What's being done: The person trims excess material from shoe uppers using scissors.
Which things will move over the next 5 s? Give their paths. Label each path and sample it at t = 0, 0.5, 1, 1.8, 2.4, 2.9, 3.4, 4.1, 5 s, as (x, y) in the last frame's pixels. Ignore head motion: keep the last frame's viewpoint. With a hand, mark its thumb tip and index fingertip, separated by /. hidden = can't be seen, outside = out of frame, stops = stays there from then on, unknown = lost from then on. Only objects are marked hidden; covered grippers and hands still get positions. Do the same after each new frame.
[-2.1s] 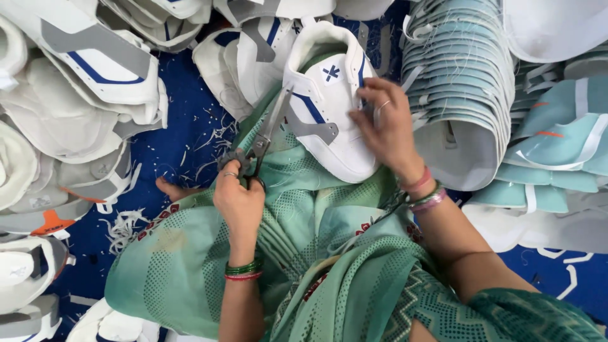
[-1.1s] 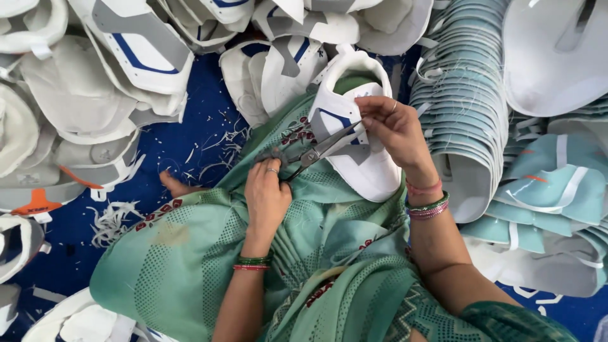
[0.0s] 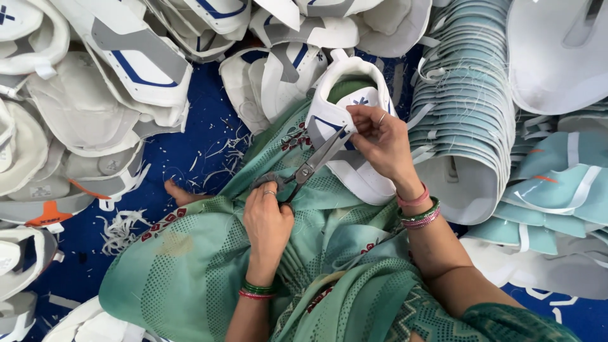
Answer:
large metal scissors: (305, 172) (306, 170) (308, 175) (300, 174) (304, 166) (260, 149) (292, 149) (268, 149) (291, 141)
left hand: (279, 204)/(273, 183) (281, 203)/(275, 182) (285, 209)/(278, 189) (273, 207)/(267, 186) (285, 193)/(280, 176) (257, 180)/(249, 164) (269, 178)/(262, 157) (267, 179)/(260, 164) (263, 167)/(261, 144)
right hand: (352, 137)/(349, 111) (351, 138)/(345, 112) (351, 137)/(344, 114) (349, 137)/(344, 113) (352, 135)/(342, 113) (344, 135)/(341, 111) (339, 108)/(338, 107) (316, 101)/(314, 101) (360, 102)/(358, 96)

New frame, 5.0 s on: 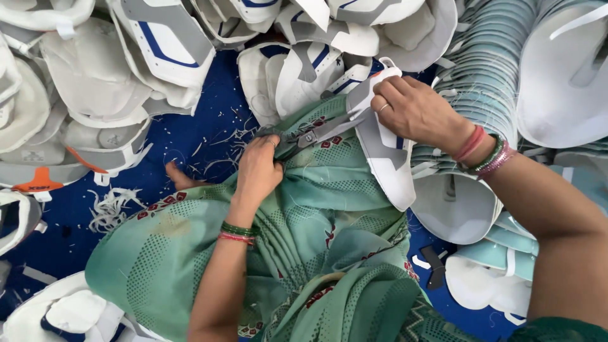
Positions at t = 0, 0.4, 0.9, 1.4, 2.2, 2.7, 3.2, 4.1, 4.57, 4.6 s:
large metal scissors: (306, 139) (303, 124) (328, 126) (304, 127) (304, 113) (300, 157) (304, 157) (302, 159) (304, 163) (305, 163)
white shoe upper with grey and blue panels: (382, 135) (382, 134) (384, 133) (413, 114) (385, 118) (386, 115) (386, 117) (397, 112) (389, 116) (387, 115)
left hand: (275, 160)/(276, 137) (265, 139)/(274, 120) (288, 146)/(296, 126) (311, 161)/(296, 150) (326, 150)/(316, 139) (266, 173)/(268, 156) (269, 174)/(271, 157) (270, 178)/(270, 163) stops
right hand: (382, 108)/(382, 102) (380, 94)/(385, 89) (398, 91)/(399, 94) (464, 100)/(458, 104) (375, 145)/(372, 128) (368, 128)/(369, 126) (372, 122)/(373, 125) (387, 153)/(381, 144) (370, 130)/(372, 129) (369, 130)/(371, 129)

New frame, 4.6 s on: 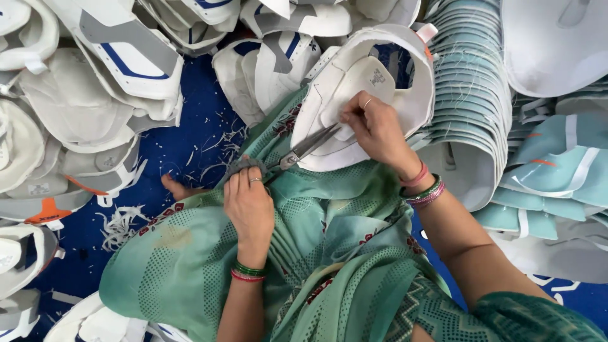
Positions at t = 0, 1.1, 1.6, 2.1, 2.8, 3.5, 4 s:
large metal scissors: (289, 160) hidden hidden hidden (217, 140) (198, 166) (173, 157)
white shoe upper with grey and blue panels: (364, 97) hidden (202, 39) (245, 98) (311, 87) (308, 98) (285, 153)
right hand: (347, 115)/(349, 114) (397, 166)/(399, 142) (305, 170)/(296, 142) (321, 99)/(305, 91) (407, 80)/(332, 62) (374, 115)/(331, 78) (361, 82)/(331, 82)

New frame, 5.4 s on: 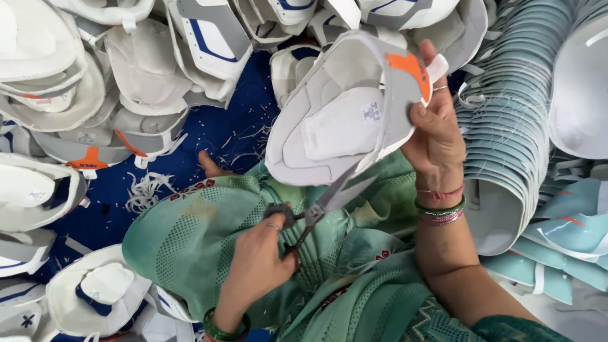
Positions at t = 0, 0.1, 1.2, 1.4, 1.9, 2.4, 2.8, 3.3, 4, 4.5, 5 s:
large metal scissors: (314, 214) (321, 211) (330, 207) (327, 211) (330, 208) (333, 210) (311, 212) (337, 217) (328, 219) (323, 218) (316, 207)
white shoe upper with grey and blue panels: (347, 109) (340, 116) (333, 122) (334, 119) (332, 119) (326, 124) (348, 110) (321, 125) (325, 131) (328, 119) (320, 133)
left hand: (292, 249)/(283, 214) (298, 251)/(290, 217) (313, 252)/(300, 217) (312, 253)/(305, 223) (319, 257)/(303, 223) (328, 262)/(307, 220) (311, 255)/(316, 236) (321, 269)/(321, 243) (317, 277)/(318, 251) (311, 267)/(321, 240) (302, 262)/(313, 239)
right hand: (415, 110)/(423, 48) (405, 115)/(414, 50) (396, 143)/(422, 85) (392, 145)/(425, 90) (387, 153)/(425, 96) (377, 162)/(413, 107) (401, 145)/(434, 87) (406, 148)/(386, 116) (390, 161)/(372, 125) (383, 164)/(368, 125) (386, 152)/(363, 130)

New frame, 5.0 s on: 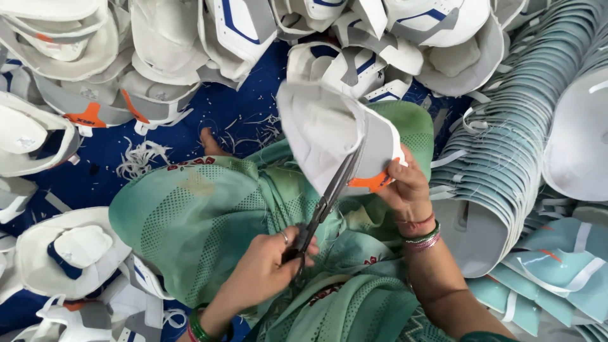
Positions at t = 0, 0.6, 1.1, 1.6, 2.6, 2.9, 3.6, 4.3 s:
large metal scissors: (322, 209) (323, 209) (326, 202) (307, 192) (317, 204) (317, 205) (307, 197) (246, 166)
white shoe upper with grey and blue panels: (337, 138) (338, 133) (346, 100) (367, 95) (370, 102) (370, 100) (352, 121) (348, 149)
left hand: (299, 261)/(314, 240) (304, 263)/(314, 247) (309, 266)/(301, 242) (305, 260)/(313, 224) (303, 262)/(311, 242) (304, 268)/(309, 242) (311, 256)/(311, 237) (272, 196)/(262, 183)
right hand: (399, 167)/(378, 142) (387, 159)/(368, 136) (372, 173)/(363, 136) (360, 170)/(358, 149) (358, 187)/(358, 160) (355, 191)/(355, 163) (345, 210)/(340, 186) (396, 162)/(398, 184)

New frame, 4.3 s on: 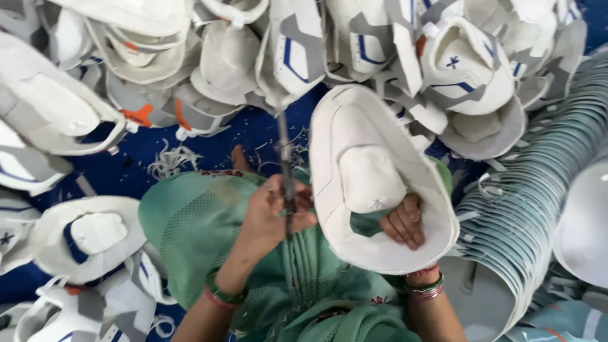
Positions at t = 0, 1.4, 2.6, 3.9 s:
large metal scissors: (286, 176) (222, 169) (430, 166) (378, 208)
white shoe upper with grey and blue panels: (465, 68) (514, 81) outside (462, 189)
left hand: (303, 208)/(296, 195) (249, 199)/(241, 185) (405, 197)/(417, 192) (339, 209)/(353, 191)
right hand: (421, 200)/(420, 221) (465, 120)/(487, 103) outside (446, 217)/(449, 213)

